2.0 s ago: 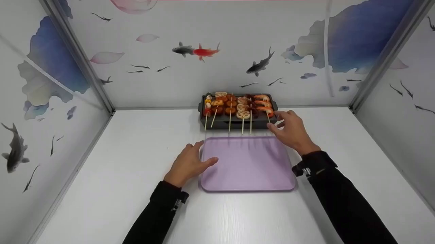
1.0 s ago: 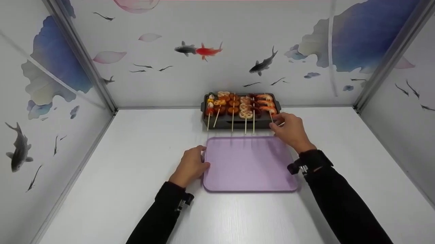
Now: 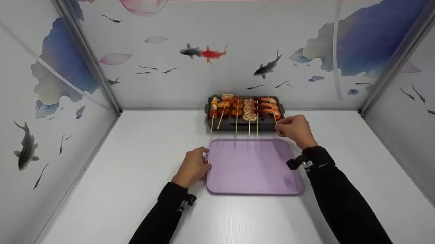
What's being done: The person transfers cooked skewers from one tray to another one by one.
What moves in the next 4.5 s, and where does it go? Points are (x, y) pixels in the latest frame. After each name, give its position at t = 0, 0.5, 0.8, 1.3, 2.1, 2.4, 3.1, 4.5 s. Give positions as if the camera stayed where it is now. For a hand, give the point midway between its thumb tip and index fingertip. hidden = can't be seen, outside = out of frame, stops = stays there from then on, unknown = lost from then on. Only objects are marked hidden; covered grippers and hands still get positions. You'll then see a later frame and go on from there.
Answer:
orange shrimp skewer: (273, 110) (271, 111) (271, 111) (273, 112) (277, 118) (278, 124) (279, 135) (269, 152)
right hand: (279, 126) (277, 128) (277, 128) (277, 130) (281, 143) (282, 151) (284, 165) (278, 180)

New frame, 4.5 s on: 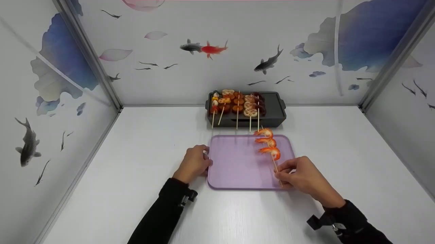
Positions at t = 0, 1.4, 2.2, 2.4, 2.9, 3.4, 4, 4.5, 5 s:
orange shrimp skewer: (270, 147) (232, 155) (224, 158) stops
right hand: (279, 175) (241, 181) (228, 183) (227, 185) (225, 187) (225, 187) (231, 177) (237, 169) (245, 159)

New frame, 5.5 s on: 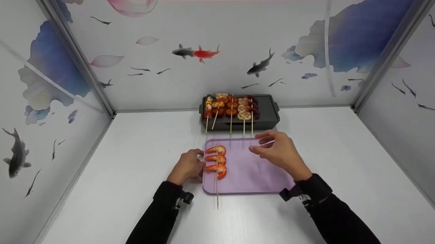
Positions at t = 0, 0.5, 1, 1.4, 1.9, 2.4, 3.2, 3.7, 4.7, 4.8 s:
right hand: (256, 144) (261, 130) (257, 124) (255, 123) (255, 123) (256, 124) (259, 125) (259, 127) (262, 132) (262, 134)

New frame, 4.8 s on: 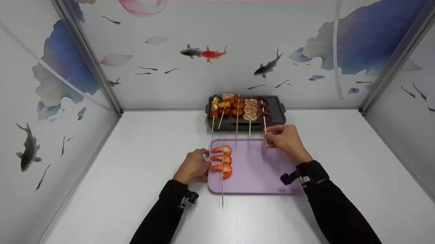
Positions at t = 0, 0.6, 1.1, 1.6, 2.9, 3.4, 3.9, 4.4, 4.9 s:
dark purple octopus tentacle skewer: (264, 112) (263, 115) (260, 121) (259, 125) (248, 149) (245, 155) (244, 158) (240, 159) (238, 159)
right hand: (268, 134) (267, 141) (265, 148) (264, 155) (256, 180) (253, 187) (252, 189) (246, 187) (244, 187)

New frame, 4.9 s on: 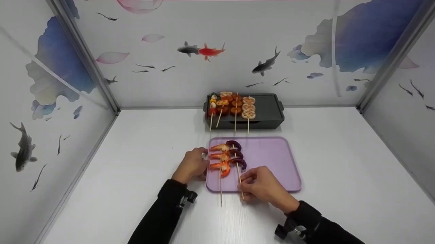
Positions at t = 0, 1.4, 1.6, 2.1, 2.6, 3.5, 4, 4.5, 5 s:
right hand: (242, 185) (243, 182) (245, 178) (249, 170) (255, 160) (259, 148) (260, 140) (258, 130) (257, 125)

